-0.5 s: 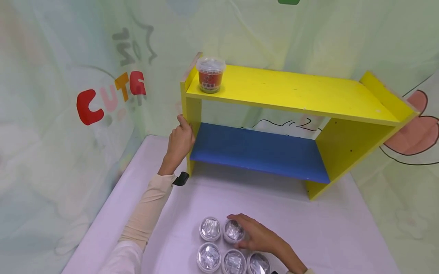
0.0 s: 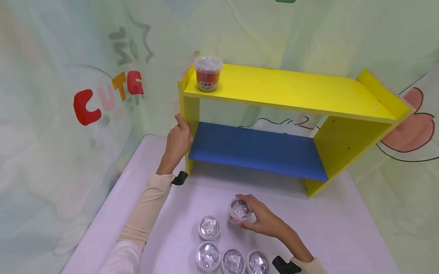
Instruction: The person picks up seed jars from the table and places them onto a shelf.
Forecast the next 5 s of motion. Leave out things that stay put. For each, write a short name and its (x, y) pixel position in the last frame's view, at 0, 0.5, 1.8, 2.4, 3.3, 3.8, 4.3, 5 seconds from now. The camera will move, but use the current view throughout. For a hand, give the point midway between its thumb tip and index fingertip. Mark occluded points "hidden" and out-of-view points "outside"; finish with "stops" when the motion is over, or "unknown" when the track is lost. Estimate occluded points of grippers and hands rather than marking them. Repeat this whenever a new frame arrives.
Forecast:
clear seed jar with red label: (239, 211) (250, 184) (291, 119) (295, 94) (291, 87) (291, 86) stops
right hand: (247, 209) (257, 181) (300, 114) (308, 86) (304, 84) stops

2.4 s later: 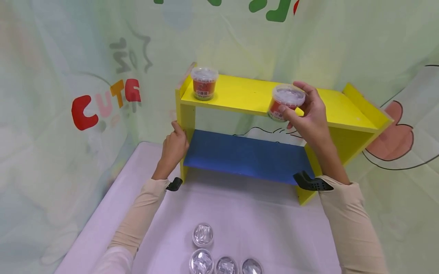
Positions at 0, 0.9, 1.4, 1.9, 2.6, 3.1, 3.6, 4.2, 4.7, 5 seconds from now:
clear seed jar with red label: (285, 103) (281, 97) (282, 96) stops
right hand: (296, 96) (293, 94) (291, 95) (291, 95) (292, 95) (291, 96) (290, 97) (290, 98) (291, 102) (291, 109)

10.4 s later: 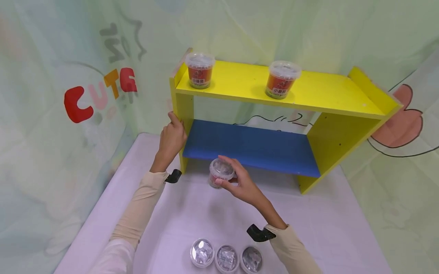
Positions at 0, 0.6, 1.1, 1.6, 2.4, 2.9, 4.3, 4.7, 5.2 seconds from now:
clear seed jar with red label: (221, 173) (232, 158) (245, 155) (263, 147) (323, 123) (341, 119) (364, 90) (368, 89) (371, 89)
right hand: (228, 170) (240, 153) (251, 149) (272, 142) (339, 115) (354, 109) (375, 90) stops

